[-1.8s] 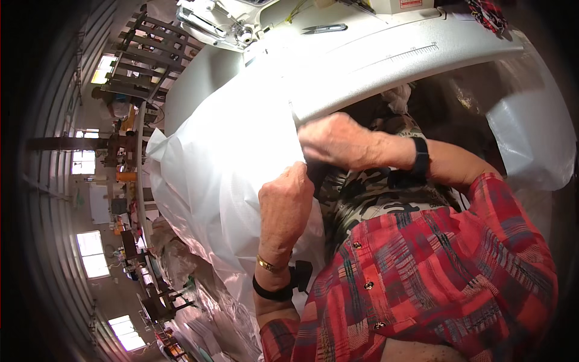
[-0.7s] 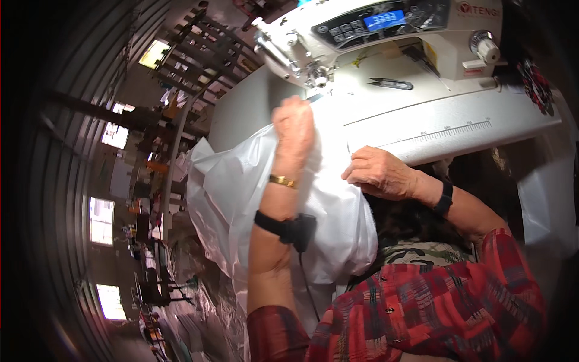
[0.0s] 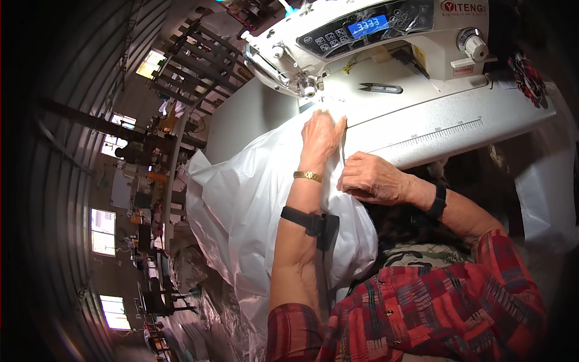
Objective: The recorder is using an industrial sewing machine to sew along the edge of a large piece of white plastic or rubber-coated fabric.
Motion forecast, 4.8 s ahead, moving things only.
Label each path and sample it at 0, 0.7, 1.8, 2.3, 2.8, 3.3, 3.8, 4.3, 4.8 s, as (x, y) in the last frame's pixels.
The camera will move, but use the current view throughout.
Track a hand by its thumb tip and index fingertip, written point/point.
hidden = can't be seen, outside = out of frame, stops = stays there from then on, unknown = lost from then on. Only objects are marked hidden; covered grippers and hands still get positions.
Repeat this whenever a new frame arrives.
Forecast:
large white plastic-coated fabric sheet: (264, 208) (263, 220) (269, 204) (268, 211) (265, 206) (268, 207) (267, 208) (269, 214) (269, 215)
left hand: (345, 121)/(327, 123) (333, 120)/(333, 118) (328, 130)/(331, 117) (332, 138)/(330, 126) (329, 136)/(328, 122) (327, 133)/(328, 122) (332, 123)/(326, 114) stops
right hand: (350, 195)/(350, 189) (350, 195)/(352, 189) (331, 114)/(331, 111) (329, 118)/(334, 114) (330, 117)/(332, 111) (336, 125)/(333, 120) (332, 120)/(333, 111) stops

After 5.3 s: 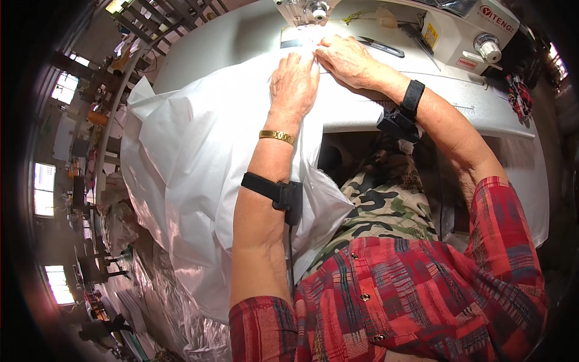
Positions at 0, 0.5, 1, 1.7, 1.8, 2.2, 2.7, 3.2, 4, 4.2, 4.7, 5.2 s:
large white plastic-coated fabric sheet: (217, 161) (217, 161) (213, 159) (214, 153) (214, 140) (210, 134) (231, 178) (235, 198) (230, 194) (227, 178) (235, 178) (236, 182)
left hand: (316, 69)/(311, 58) (316, 65)/(311, 52) (318, 65)/(311, 54) (313, 58)/(312, 51) (315, 58)/(315, 49) (300, 85)/(296, 73) (313, 204)/(301, 184) (290, 223)/(284, 211) (281, 218)/(271, 212) (276, 212)/(272, 208) (269, 256)/(262, 241) (296, 214)/(282, 205)
right hand: (319, 59)/(321, 54) (317, 61)/(319, 53) (320, 60)/(324, 54) (317, 54)/(316, 48) (320, 54)/(313, 48) (320, 119)/(316, 101) (341, 194)/(338, 190) (365, 180)/(370, 165) (308, 197)/(311, 191) (305, 189)/(306, 192) (328, 194)/(325, 183) (303, 259)/(293, 247)

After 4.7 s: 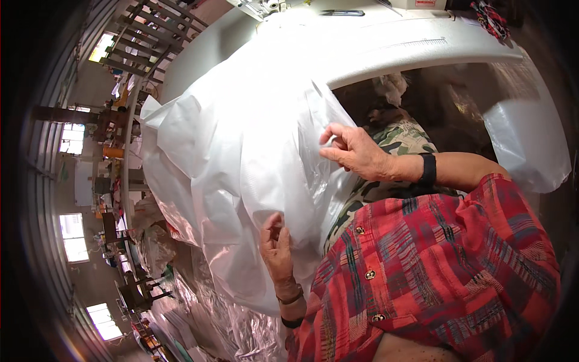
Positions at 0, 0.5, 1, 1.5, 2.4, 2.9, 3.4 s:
large white plastic-coated fabric sheet: (240, 158) (240, 159) (237, 167) (238, 171) (238, 166) (236, 162) (234, 155)
left hand: (285, 226)/(276, 213) (298, 177)/(286, 173) (291, 165)/(297, 170) (294, 168)/(297, 164) (290, 160)/(289, 170) (295, 158)/(294, 160) (301, 152)/(308, 163)
right hand: (325, 153)/(321, 145) (313, 218)/(302, 210) (309, 189)/(321, 182) (310, 178)/(318, 176) (342, 126)/(345, 109) (340, 142)/(346, 149) (324, 180)/(319, 172)

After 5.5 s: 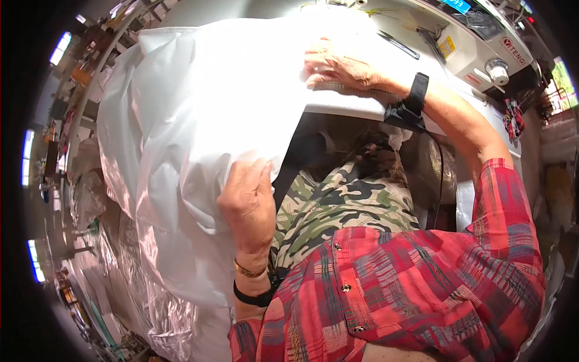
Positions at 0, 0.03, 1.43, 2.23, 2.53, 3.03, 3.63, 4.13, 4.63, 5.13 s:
large white plastic-coated fabric sheet: (194, 140) (196, 138) (216, 101) (209, 102) (211, 121) (214, 120) (237, 117) (252, 115) (250, 114) (237, 100)
left hand: (265, 168)/(263, 162) (262, 169)/(261, 161) (320, 136)/(315, 137) (336, 67)/(334, 45) (272, 189)/(265, 170) (257, 177)/(245, 174) (236, 214)/(235, 219) (215, 227)/(213, 215) (278, 172)/(275, 153) (280, 140)/(276, 119)
right hand: (307, 85)/(313, 73) (308, 82)/(314, 70) (323, 62)/(333, 47) (337, 52)/(332, 44) (335, 77)/(337, 71) (303, 169)/(312, 178) (363, 163)/(371, 154) (291, 156)/(276, 168) (266, 191)/(269, 196) (287, 171)/(287, 176)

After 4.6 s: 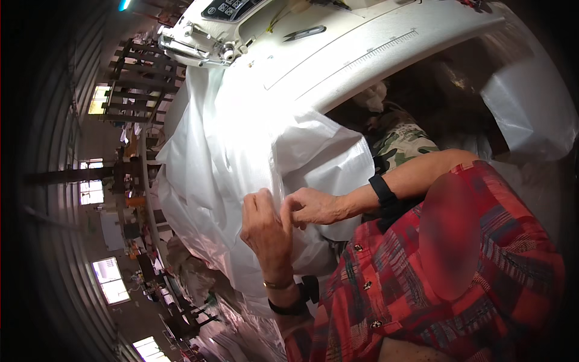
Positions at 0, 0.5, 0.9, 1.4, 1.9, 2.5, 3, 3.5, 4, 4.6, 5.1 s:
large white plastic-coated fabric sheet: (240, 181) (227, 178) (219, 179) (230, 196) (232, 199) (235, 205) (235, 201) (232, 202) (228, 208) (225, 206) (199, 180)
left hand: (279, 206)/(268, 196) (266, 186)/(256, 173) (265, 156)/(264, 159) (260, 154)/(263, 148) (275, 143)/(263, 137) (270, 133)/(263, 142) (272, 131)/(273, 139) (274, 133)/(275, 141) (281, 150)/(284, 152) (277, 157)/(283, 162) (249, 162)/(246, 162)
right hand: (285, 221)/(293, 221) (296, 197)/(302, 199) (294, 182)/(294, 180) (289, 118)/(286, 113) (278, 119)/(283, 106) (271, 111)/(277, 92) (315, 115)/(327, 104) (319, 147)/(329, 152) (300, 188)/(318, 180) (310, 228)/(313, 217) (271, 222)/(270, 214)

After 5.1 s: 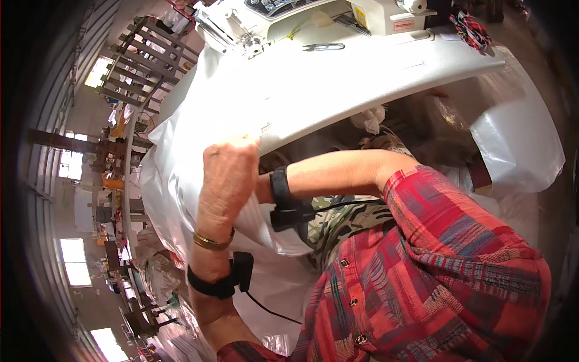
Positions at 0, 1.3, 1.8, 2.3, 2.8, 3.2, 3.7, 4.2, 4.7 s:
large white plastic-coated fabric sheet: (194, 163) (211, 198) (212, 201) (213, 188) (215, 167) (210, 166) (209, 164) (217, 180) (217, 173)
left hand: (255, 149)/(252, 149) (276, 177)/(266, 162) (273, 178)/(271, 165) (283, 180)/(282, 167) (304, 164)/(304, 159) (288, 137)/(286, 142) (277, 94)/(278, 97) (306, 175)/(281, 158) (261, 257)/(249, 252)
right hand: (256, 221)/(254, 213) (284, 124)/(276, 128) (277, 129)/(278, 118) (272, 111)/(269, 95) (279, 106)/(285, 92) (281, 104)/(282, 87) (281, 91)/(282, 86) (283, 83)/(277, 77) (281, 178)/(272, 175)

